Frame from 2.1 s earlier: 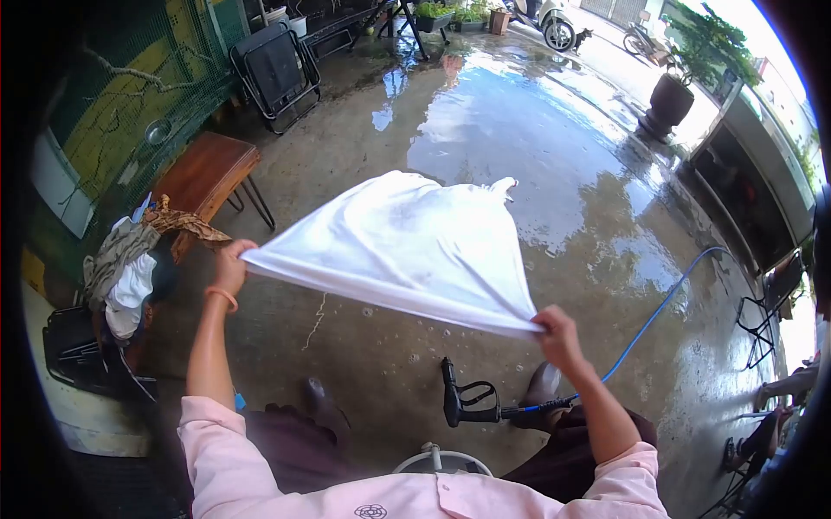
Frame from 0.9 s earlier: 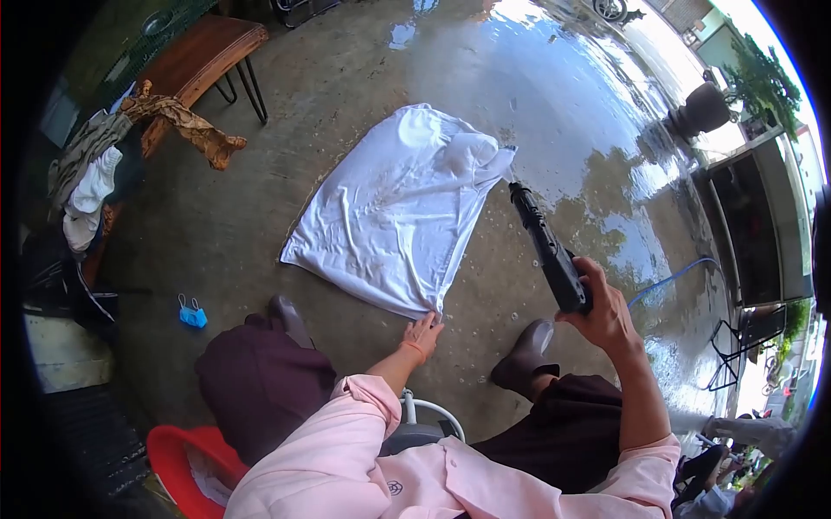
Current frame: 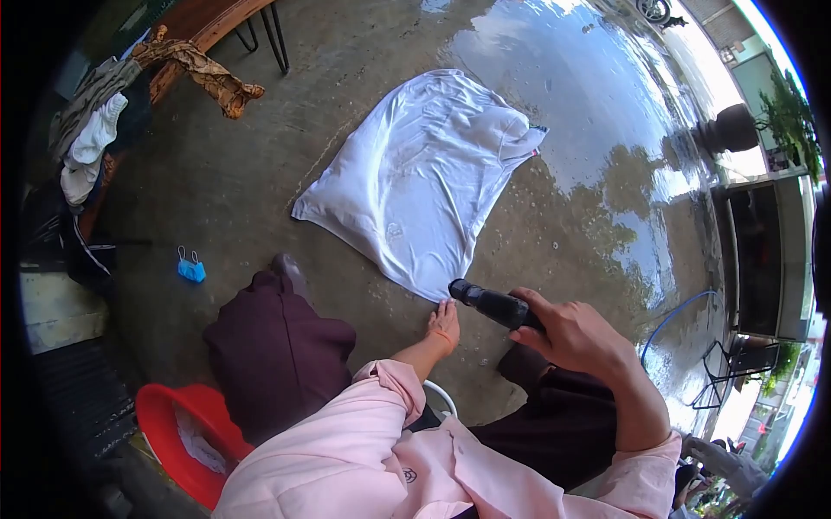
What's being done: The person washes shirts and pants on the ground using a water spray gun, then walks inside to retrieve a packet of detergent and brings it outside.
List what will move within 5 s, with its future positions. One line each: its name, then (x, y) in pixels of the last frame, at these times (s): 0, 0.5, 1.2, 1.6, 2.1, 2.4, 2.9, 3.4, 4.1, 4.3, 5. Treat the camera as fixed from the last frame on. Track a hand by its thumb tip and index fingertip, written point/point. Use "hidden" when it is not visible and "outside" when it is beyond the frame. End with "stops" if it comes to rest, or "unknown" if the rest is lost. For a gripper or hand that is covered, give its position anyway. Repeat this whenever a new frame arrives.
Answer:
black water spray gun with blue hose: (500, 306) (481, 281) (449, 284) (437, 263) (396, 241) (418, 252) (405, 267) (410, 269) (411, 243) (412, 243) (383, 244)
left hand: (450, 324)/(451, 305) (455, 334)/(452, 306) stops
right hand: (518, 336)/(523, 298) (504, 306)/(511, 277) (484, 321)/(483, 273) (469, 293)/(470, 249) (441, 277)/(441, 231) (453, 283)/(457, 242) (443, 300)/(440, 253) (450, 298)/(449, 252) (454, 277)/(459, 235) (450, 275)/(460, 238) (422, 277)/(430, 238)

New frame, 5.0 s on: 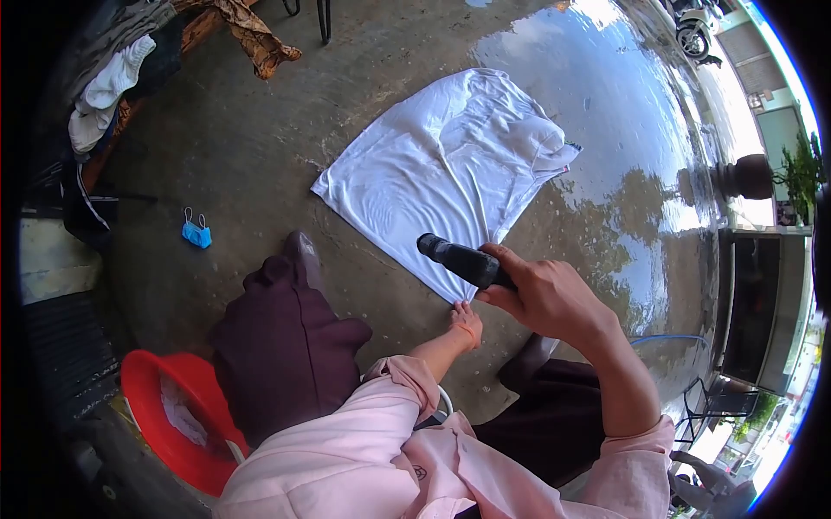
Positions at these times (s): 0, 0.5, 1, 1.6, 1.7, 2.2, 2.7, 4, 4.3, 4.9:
white shirt: (445, 178) (442, 174) (438, 172) (434, 177) (434, 168) (437, 176) (440, 181) (446, 201) (446, 198) (451, 196)
black water spray gun with blue hose: (465, 262) (435, 231) (417, 172) (432, 150) (437, 185) (460, 265) (500, 294) (551, 242) (536, 254) (548, 225)
left hand: (471, 339)/(469, 315) (472, 335)/(470, 313) (474, 337)/(469, 315) (474, 336)/(470, 315) (473, 335)/(469, 315) (469, 333)/(467, 319) (461, 328)/(464, 314) (461, 340)/(461, 337) (462, 335)/(463, 332) (461, 338)/(464, 331)
right hand: (483, 295)/(491, 254) (450, 264)/(461, 225) (429, 208)/(448, 172) (440, 187)/(462, 167) (446, 206)/(470, 198) (482, 294)/(493, 257) (521, 330)/(532, 296) (560, 282)/(574, 245) (546, 286)/(559, 257) (554, 258)/(565, 238)

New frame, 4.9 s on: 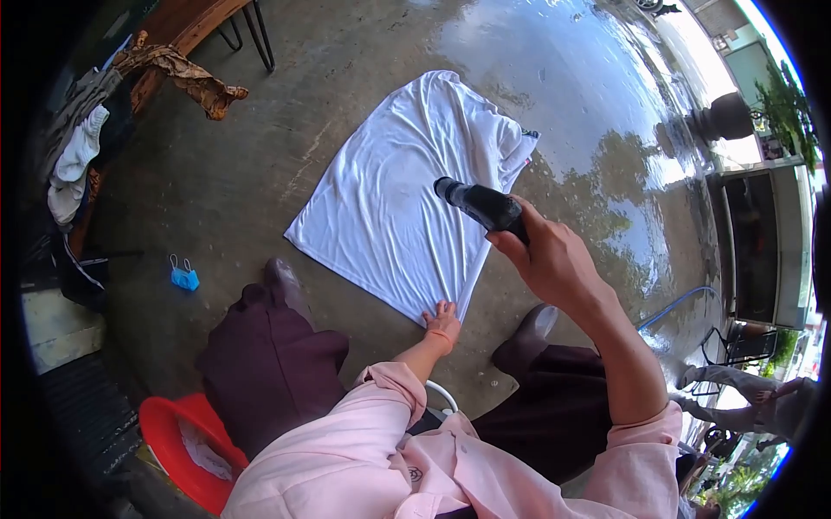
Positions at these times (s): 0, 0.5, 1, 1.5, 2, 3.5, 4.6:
black water spray gun with blue hose: (484, 206) (508, 191) (504, 195) (481, 214) (482, 205) (572, 183) (582, 172)
right hand: (494, 240)/(509, 216) (514, 222)/(530, 211) (512, 225)/(527, 209) (491, 242)/(506, 214) (495, 235)/(509, 203) (581, 205)/(590, 211) (590, 189)/(597, 197)

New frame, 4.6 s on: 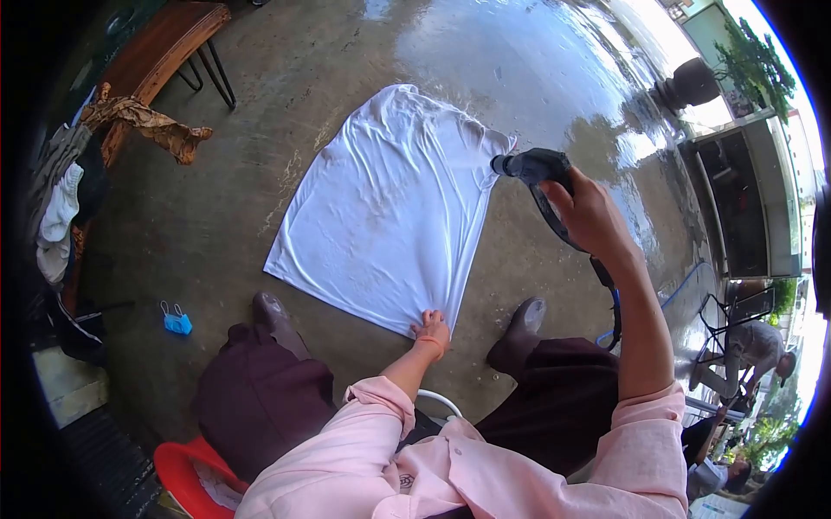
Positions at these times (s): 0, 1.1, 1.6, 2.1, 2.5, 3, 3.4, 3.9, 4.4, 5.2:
white shirt: (390, 210) (387, 206) (385, 208) (387, 207) (384, 210) (383, 209) (355, 209) stops
black water spray gun with blue hose: (538, 169) (474, 167) (438, 192) (427, 306) (446, 330) (495, 266) (566, 242) (502, 266) (448, 251) hidden
left hand: (444, 340)/(446, 335) (444, 340)/(446, 337) (443, 339)/(444, 333) (440, 337)/(442, 324) (427, 333)/(424, 332) (434, 344)/(425, 333) (454, 339)/(450, 319) (314, 338)/(312, 304) (426, 401)/(411, 375) outside
right hand: (547, 184)/(558, 190) (487, 189)/(505, 184) (457, 233)/(474, 214) (460, 336)/(455, 282) (477, 368)/(472, 311) (531, 318)/(531, 256) (569, 272)/(582, 247) (503, 299)/(512, 276) (418, 315)/(406, 289) unknown

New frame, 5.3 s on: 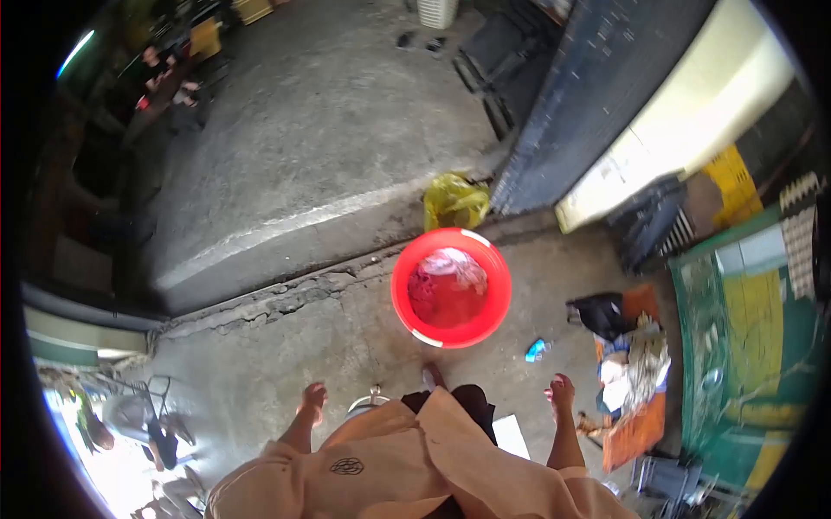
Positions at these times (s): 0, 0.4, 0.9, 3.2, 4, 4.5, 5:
left hand: (323, 390)/(324, 383) (323, 416)/(324, 415) (206, 199)/(206, 200) (235, 2)/(236, 5) (206, 11)/(206, 12) (183, 39)/(183, 42) (150, 61)/(150, 63)
right hand: (553, 383)/(555, 373) (476, 313)/(476, 312) (340, 119)/(343, 121) outside outside (181, 27)/(181, 28) (184, 38)/(185, 38)

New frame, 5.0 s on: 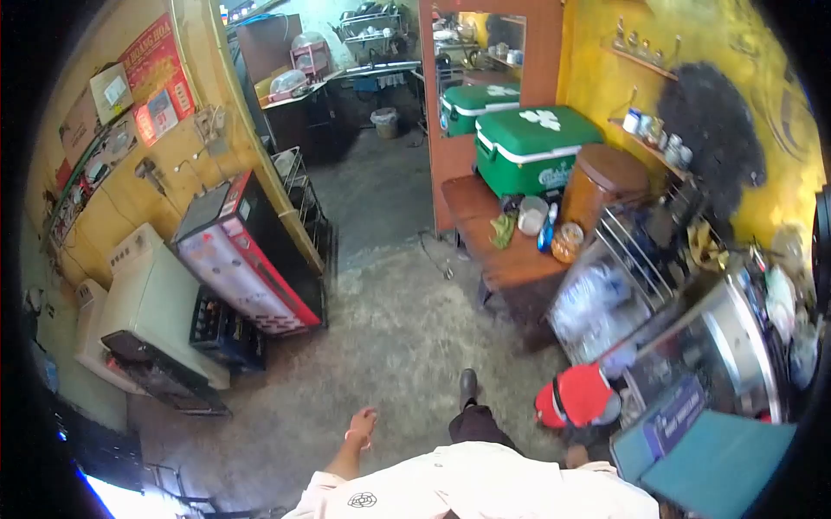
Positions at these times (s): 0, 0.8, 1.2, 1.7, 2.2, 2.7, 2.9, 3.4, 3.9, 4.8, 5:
left hand: (375, 420)/(374, 414) (333, 277)/(333, 280) (339, 167)/(339, 168) (318, 136)/(315, 137) (292, 107)/(291, 107) (250, 137)/(246, 139) (233, 161)/(231, 164) (200, 148)/(198, 149) (172, 179)/(169, 181) (152, 192)/(152, 195) (148, 183)/(148, 183)
right hand: (561, 450)/(562, 450) (419, 202)/(421, 205) (420, 181)/(421, 185) (372, 123)/(371, 123) (341, 132)/(343, 133) (282, 141)/(283, 142) (256, 146)/(256, 147) (238, 154)/(240, 155) (179, 165)/(180, 165) (141, 158)/(141, 158) (147, 153)/(146, 152)

